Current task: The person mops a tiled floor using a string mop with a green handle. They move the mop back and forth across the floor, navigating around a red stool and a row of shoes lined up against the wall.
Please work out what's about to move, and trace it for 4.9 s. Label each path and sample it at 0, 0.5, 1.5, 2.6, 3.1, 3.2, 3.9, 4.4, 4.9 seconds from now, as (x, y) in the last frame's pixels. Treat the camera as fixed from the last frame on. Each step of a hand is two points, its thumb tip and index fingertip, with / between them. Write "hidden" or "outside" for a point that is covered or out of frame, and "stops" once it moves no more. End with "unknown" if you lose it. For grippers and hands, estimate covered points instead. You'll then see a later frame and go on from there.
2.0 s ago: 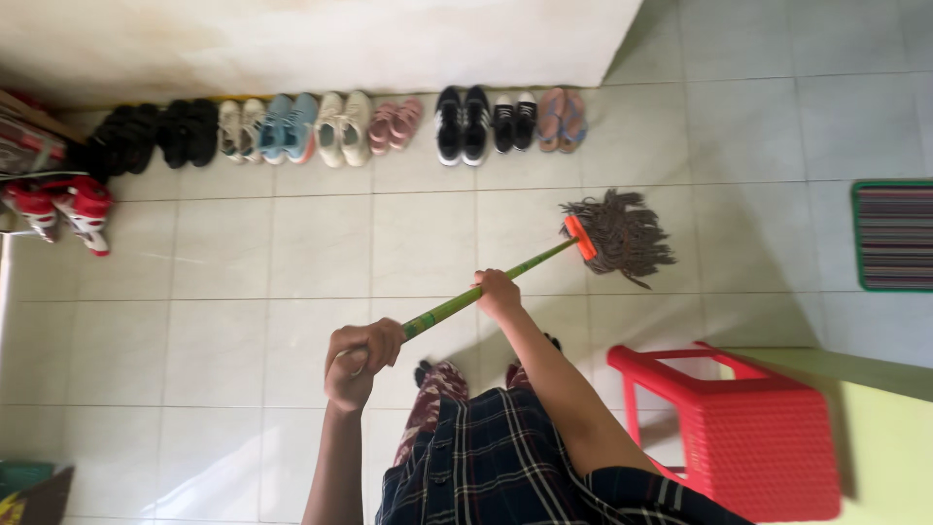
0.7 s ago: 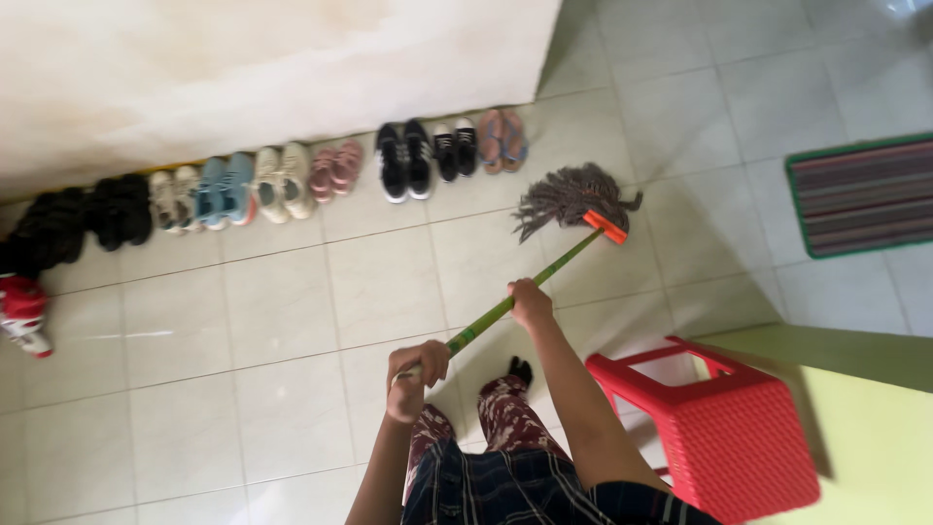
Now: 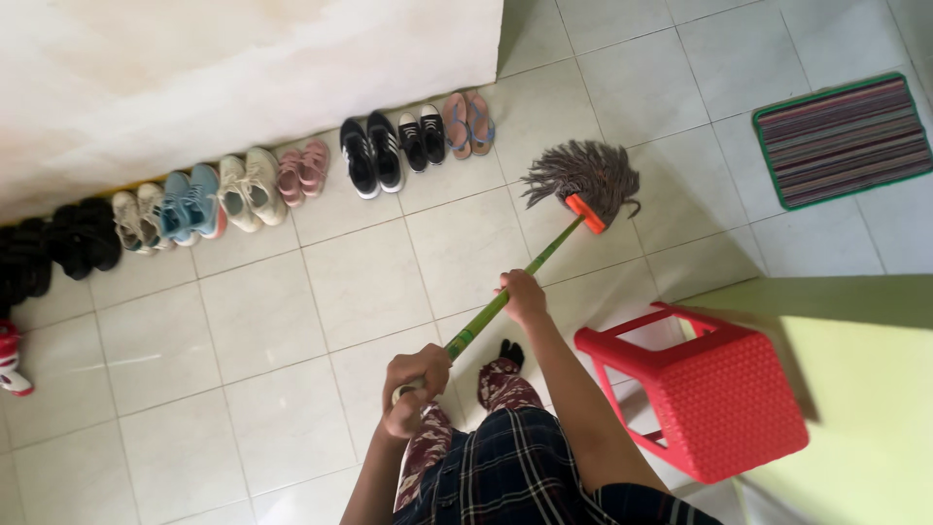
string mop with green handle: (536, 262) (424, 321) (573, 321) (457, 384) (301, 469) (293, 478) (356, 349) (377, 320) (278, 428)
left hand: (422, 397)/(423, 398) (211, 471)/(225, 472) (420, 411)/(429, 409) outside outside outside outside (279, 512)/(315, 502) outside
right hand: (495, 290)/(506, 290) (383, 334)/(397, 335) (516, 333)/(526, 333) (428, 387)/(439, 388) (297, 475)/(310, 471) (294, 489)/(301, 485) (379, 371)/(377, 368) (398, 345)/(398, 341) (308, 441)/(308, 441)

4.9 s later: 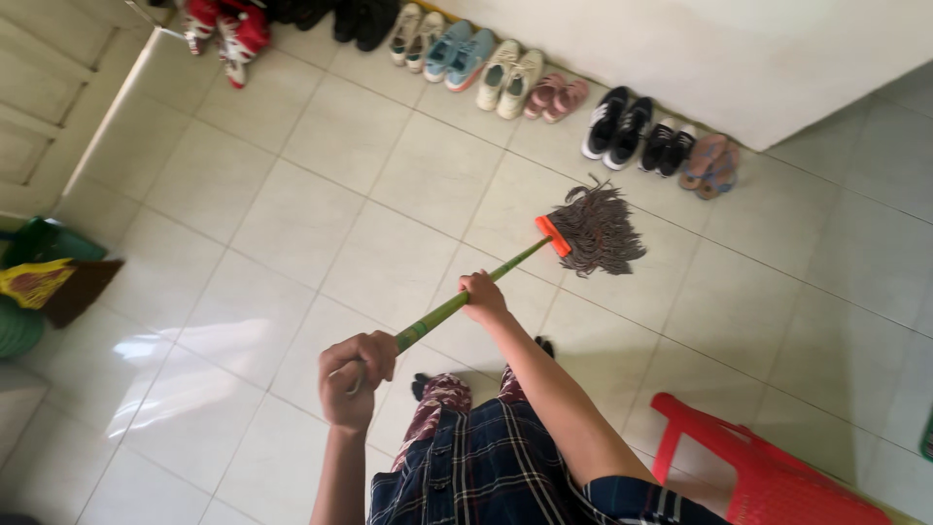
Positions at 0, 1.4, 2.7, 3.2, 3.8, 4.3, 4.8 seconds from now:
string mop with green handle: (503, 270) (455, 267) (329, 397) (350, 386) (446, 265) (430, 275) (328, 322)
left hand: (356, 373)/(368, 379) (328, 400)/(350, 395) outside outside (384, 406)/(387, 412) (341, 426)/(352, 432) outside
right hand: (463, 295)/(463, 295) (438, 295)/(448, 294) (341, 414)/(338, 412) (354, 396)/(348, 405) (472, 286)/(465, 287) (437, 311)/(446, 307) (353, 350)/(358, 346)

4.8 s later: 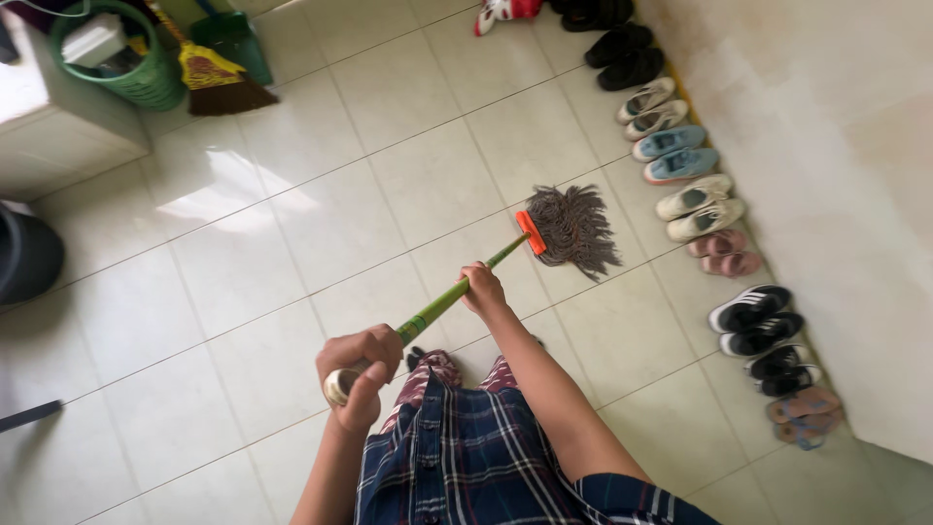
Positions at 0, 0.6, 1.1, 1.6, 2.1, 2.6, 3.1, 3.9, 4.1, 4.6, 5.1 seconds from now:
string mop with green handle: (497, 258) (464, 253) (571, 220) (607, 212) (517, 210) (443, 229) (501, 209) (595, 155) (591, 150) (527, 161) (454, 188)
left hand: (381, 369)/(375, 379) (294, 342)/(295, 351) (465, 303)/(466, 312) (532, 295)/(528, 303) (432, 304)/(428, 312) (294, 320)/(295, 332) (369, 294)/(374, 306) (529, 230)/(532, 243) (512, 223)/(509, 234) (470, 248)/(464, 257) (336, 265)/(334, 277)
right hand: (457, 285)/(462, 284) (435, 283)/(430, 283) (538, 258)/(530, 257) (568, 253)/(565, 250) (484, 252)/(484, 248) (407, 263)/(419, 265) (470, 247)/(468, 249) (559, 207)/(562, 201) (550, 205)/(551, 199) (488, 213)/(492, 209) (435, 229)/(431, 228)

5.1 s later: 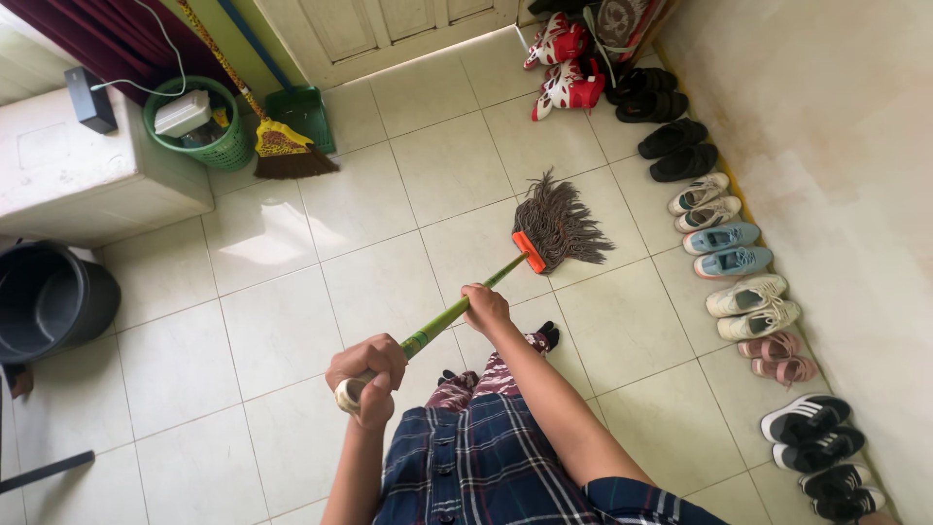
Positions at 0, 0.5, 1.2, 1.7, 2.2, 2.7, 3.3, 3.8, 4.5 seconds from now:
string mop with green handle: (494, 279) (506, 265) (599, 208) (585, 198) (493, 198) (469, 221) (543, 205) (633, 161) (560, 166)
left hand: (386, 376)/(381, 383) (382, 363)/(385, 371) (534, 297)/(532, 306) (507, 266)/(500, 273) (392, 265)/(385, 273) (309, 275)/(307, 287) (414, 261)/(415, 271) (573, 231)/(566, 245) (487, 226)/(477, 239)
right hand: (468, 304)/(464, 302) (485, 297)/(477, 294) (571, 254)/(566, 252) (550, 242)/(548, 238) (467, 237)/(465, 237) (442, 256)/(437, 257) (507, 245)/(501, 244) (593, 219)/(591, 210) (511, 219)/(519, 217)

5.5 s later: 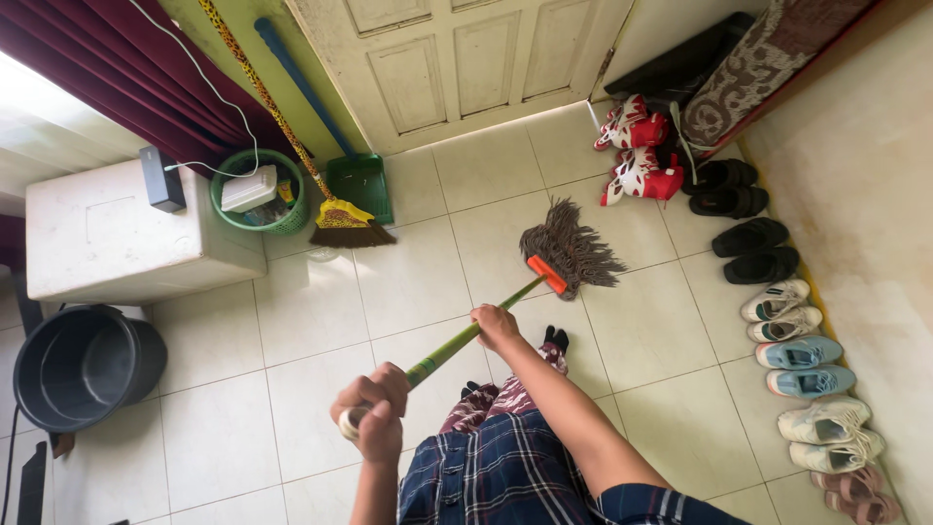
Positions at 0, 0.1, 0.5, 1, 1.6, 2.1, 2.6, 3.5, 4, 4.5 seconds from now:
string mop with green handle: (512, 300) (513, 293) (521, 261) (554, 166) (555, 195) (527, 288) (547, 295) (607, 211) (529, 233) (423, 307)
left hand: (384, 405)/(381, 412) (392, 406)/(388, 414) (411, 376)/(406, 382) (527, 273)/(518, 279) (523, 283)/(509, 292) (456, 431)/(442, 444) (465, 435)/(458, 441) (573, 310)/(560, 322) (465, 355)/(452, 361) (272, 474)/(269, 473)
right hand: (482, 328)/(478, 326) (485, 322)/(481, 321) (493, 298)/(489, 297) (531, 221)/(531, 222) (518, 253)/(517, 253) (491, 327)/(488, 329) (511, 331)/(506, 333) (561, 262)/(559, 265) (501, 280)/(500, 283) (411, 340)/(407, 341)

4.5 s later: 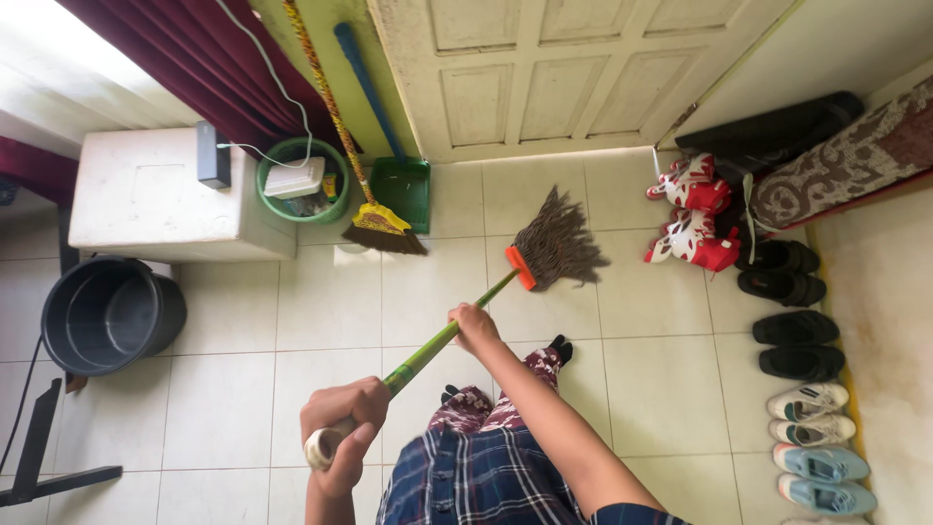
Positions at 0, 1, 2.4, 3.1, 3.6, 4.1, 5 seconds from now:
string mop with green handle: (487, 296) (579, 212) (390, 226) (548, 216) (595, 223) (507, 231) (502, 317)
left hand: (368, 435)/(357, 434) (515, 301)/(510, 307) (212, 303)/(216, 314) (460, 251)/(460, 266) (531, 263)/(523, 271) (452, 302)/(442, 312) (378, 418)/(377, 427)
right hand: (457, 329)/(452, 329) (561, 264)/(555, 257) (382, 271)/(378, 270) (526, 260)/(523, 258) (561, 264)/(562, 260) (475, 273)/(483, 274) (471, 343)/(478, 344)

